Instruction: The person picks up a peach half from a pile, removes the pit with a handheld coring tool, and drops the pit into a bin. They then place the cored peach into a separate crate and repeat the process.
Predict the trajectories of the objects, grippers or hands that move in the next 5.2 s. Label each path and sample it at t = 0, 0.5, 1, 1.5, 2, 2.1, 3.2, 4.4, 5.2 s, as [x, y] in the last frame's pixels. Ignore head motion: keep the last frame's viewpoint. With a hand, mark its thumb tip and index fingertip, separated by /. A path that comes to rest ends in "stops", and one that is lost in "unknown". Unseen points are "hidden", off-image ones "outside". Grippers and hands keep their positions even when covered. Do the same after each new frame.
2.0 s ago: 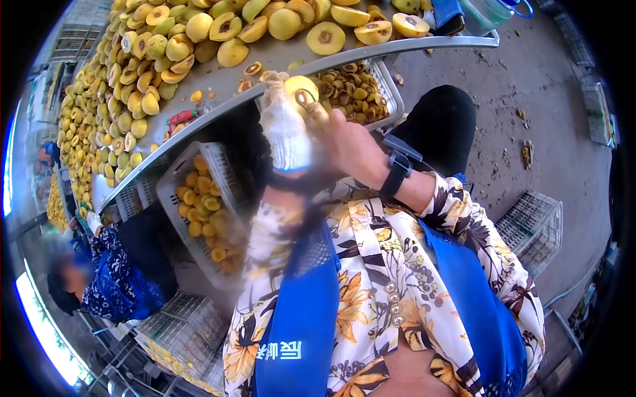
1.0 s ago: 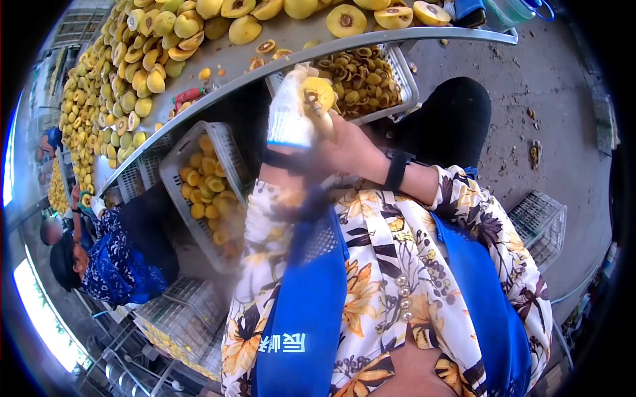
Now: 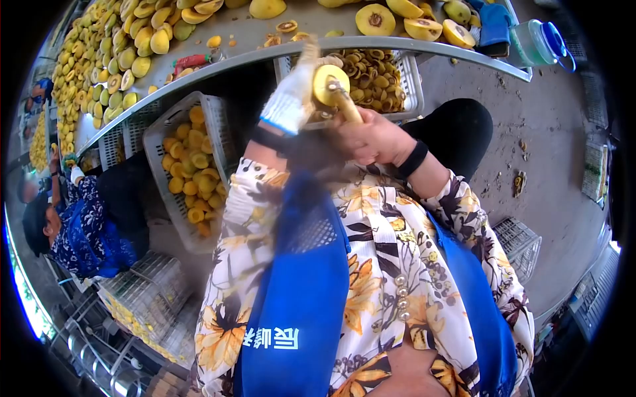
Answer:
wooden-handled coring tool: [346, 104] [336, 104] [331, 109] [332, 118] [333, 116] [330, 118] [352, 119] [338, 85] [327, 112]
yellow peach half: [331, 84] [326, 82] [333, 88] [322, 94] [335, 93] [333, 94] hidden hidden hidden
yellow peach half: [267, 6] [267, 6] [267, 6] [267, 6] [267, 6] [267, 6] hidden [322, 59] [321, 84]
left hand: [309, 40]/[342, 69] [309, 44]/[327, 58] [313, 51]/[334, 61] [312, 53]/[333, 73] [319, 56]/[334, 68] [313, 55]/[329, 68] outside [299, 48]/[309, 40] [308, 55]/[326, 64]
right hand: [343, 127]/[337, 126] [330, 132]/[331, 126] [317, 136]/[319, 132] [328, 139]/[330, 137] [328, 147]/[327, 142] [329, 148]/[326, 144] [346, 136]/[353, 131] [343, 109]/[350, 101] [329, 138]/[325, 130]

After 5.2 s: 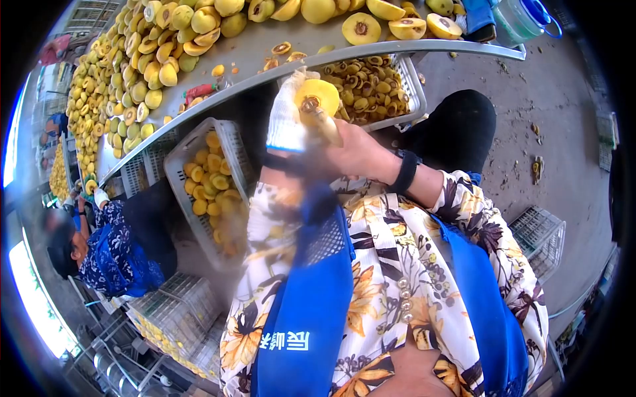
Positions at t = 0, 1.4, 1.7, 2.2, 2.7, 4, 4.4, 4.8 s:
wooden-handled coring tool: [324, 124] [347, 115] [339, 115] [392, 88] [343, 57] [349, 107] [336, 119] [333, 126]
yellow peach half: [317, 99] [208, 143] hidden hidden hidden hidden hidden hidden
yellow peach half: [361, 30] [361, 30] [361, 30] [354, 22] [318, 79] [322, 87] [331, 95] [327, 100]
left hand: [300, 74]/[318, 80] [189, 138]/[200, 133] [225, 80]/[220, 84] [357, 14]/[347, 8] [278, 50]/[320, 56] [275, 58]/[321, 64] [319, 68]/[324, 67] [303, 67]/[321, 79]
right hand: [328, 148]/[325, 141] [355, 129]/[350, 115] [353, 126]/[339, 111] [380, 102]/[390, 88] [335, 80]/[346, 65] [348, 136]/[339, 129] [336, 142]/[336, 131] [336, 146]/[331, 142]

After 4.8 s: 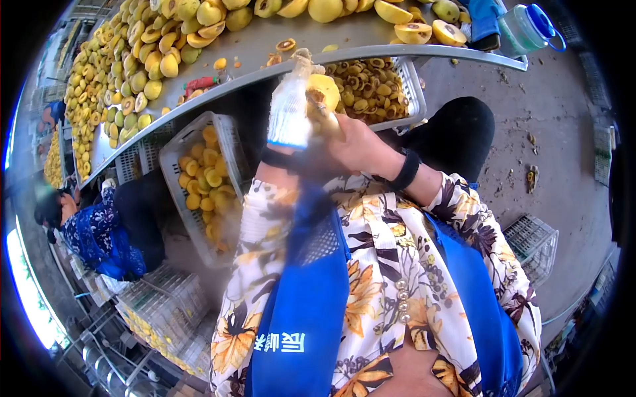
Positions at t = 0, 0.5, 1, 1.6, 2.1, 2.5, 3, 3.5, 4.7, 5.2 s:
wooden-handled coring tool: [327, 119] [327, 122] [335, 101] [344, 112] [403, 111] [401, 60] [346, 94] [343, 98] [330, 114] [324, 122]
yellow peach half: [322, 93] [327, 99] [296, 93] hidden hidden hidden hidden hidden hidden hidden
yellow peach half: [412, 33] [412, 33] [412, 33] [412, 33] [415, 28] [372, 68] [324, 74] [334, 72] [324, 86] [321, 88]
left hand: [300, 60]/[317, 73] [315, 67]/[329, 77] [256, 76]/[289, 74] [202, 100]/[201, 103] [427, 31]/[414, 22] [393, 85]/[374, 40] [302, 54]/[319, 54] [324, 65]/[316, 55] [302, 66]/[321, 71] [314, 63]/[314, 68]
right hand: [329, 138]/[324, 135] [326, 150]/[322, 145] [330, 125]/[326, 121] [346, 129]/[351, 123] [394, 120]/[394, 114] [384, 67]/[377, 66] [349, 112]/[359, 105] [349, 122]/[357, 116] [326, 144]/[325, 136] [324, 150]/[319, 144]

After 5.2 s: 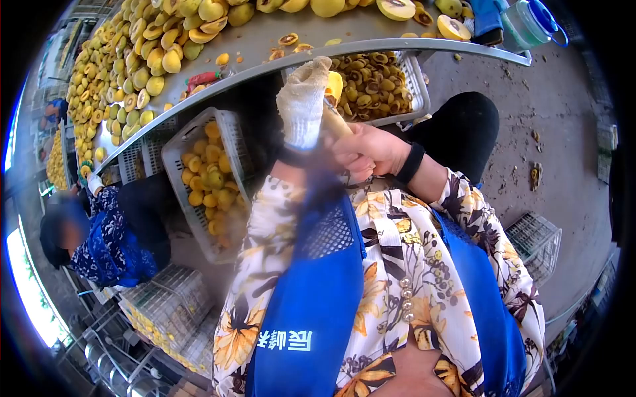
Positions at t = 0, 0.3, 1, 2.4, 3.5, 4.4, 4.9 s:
wooden-handled coring tool: [335, 122] [335, 121] [361, 106] [384, 91] [351, 94] [341, 104] [349, 110]
yellow peach half: [332, 86] [313, 83] hidden hidden hidden hidden hidden
yellow peach half: [327, 4] [327, 4] [327, 4] outside [336, 74] [344, 78] hidden
left hand: [324, 61]/[324, 65] [295, 59]/[300, 68] [206, 143]/[202, 150] [347, 4]/outside [334, 46]/[337, 45] [330, 48]/[338, 51] [197, 110]/[191, 115]
right hand: [335, 150]/[330, 144] [338, 153]/[336, 146] [362, 116]/[366, 110] [393, 104]/[388, 93] [356, 115]/[363, 107] [336, 133]/[332, 130] [354, 117]/[343, 113]

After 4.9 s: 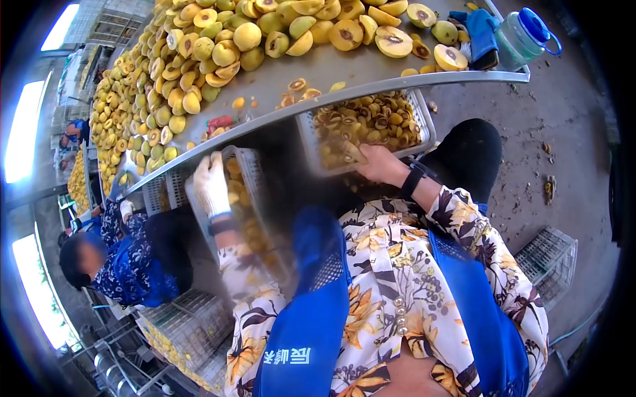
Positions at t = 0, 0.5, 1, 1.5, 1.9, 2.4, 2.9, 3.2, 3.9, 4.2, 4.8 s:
wooden-handled coring tool: [354, 152] [376, 144] [372, 96] [354, 138] [351, 151] [349, 160] [344, 162] [356, 158] [389, 152] [364, 109] [357, 123]
yellow peach half: [300, 44] [299, 40] [343, 119] [333, 126] [347, 130] [344, 139] [341, 137] [235, 184] hidden hidden hidden
yellow peach half: [276, 45] [276, 45] [276, 45] [276, 45] [276, 45] [276, 45] [276, 45] [276, 45] [274, 40] [309, 88] [332, 141]
left hand: [218, 153]/[213, 157] [312, 43]/[295, 44] [323, 120]/[334, 113] [317, 111]/[328, 105] [327, 111]/[335, 107] [322, 114]/[338, 120] [324, 109]/[341, 117] [219, 165]/[224, 169] [280, 49]/[276, 37] [299, 87]/[298, 69] [301, 114]/[329, 109]
right hand: [359, 158]/[349, 154] [371, 159]/[376, 152] [358, 111]/[353, 114] [358, 155]/[367, 148] [360, 173]/[366, 166] [349, 180]/[355, 176] [345, 189]/[343, 186] [354, 177]/[359, 176] [382, 165]/[388, 156] [353, 133]/[362, 92] [343, 143]/[345, 128]

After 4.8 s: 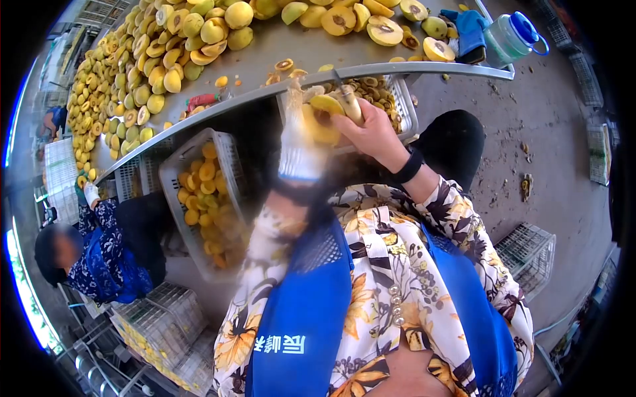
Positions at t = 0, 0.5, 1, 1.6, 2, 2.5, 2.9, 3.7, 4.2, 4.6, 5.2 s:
wooden-handled coring tool: [349, 101] [340, 117] [341, 126] [337, 135] [339, 131] [330, 136] [327, 136] [332, 121] [336, 143] [340, 142] [337, 148]
yellow peach half: [323, 116] [333, 128] [321, 117] [326, 125] [336, 111] [332, 113] [327, 115] [323, 112] [342, 128] [338, 121] [340, 129]
left hand: [293, 88]/[321, 86] [336, 101]/[337, 108] [291, 83]/[319, 95] [318, 87]/[330, 91] [325, 86]/[332, 92] [330, 91]/[325, 96] [325, 91]/[322, 98] [302, 81]/[320, 90] [347, 107]/[343, 103] [325, 102]/[331, 105] [330, 104]/[339, 113]
right hand: [334, 119]/[336, 106] [342, 138]/[341, 126] [348, 144]/[356, 135] [351, 149]/[355, 152] [351, 151]/[351, 145] [331, 155]/[333, 148] [322, 154]/[328, 147] [343, 139]/[346, 133] [349, 164]/[348, 159] [334, 164]/[335, 163] [331, 167]/[335, 164]

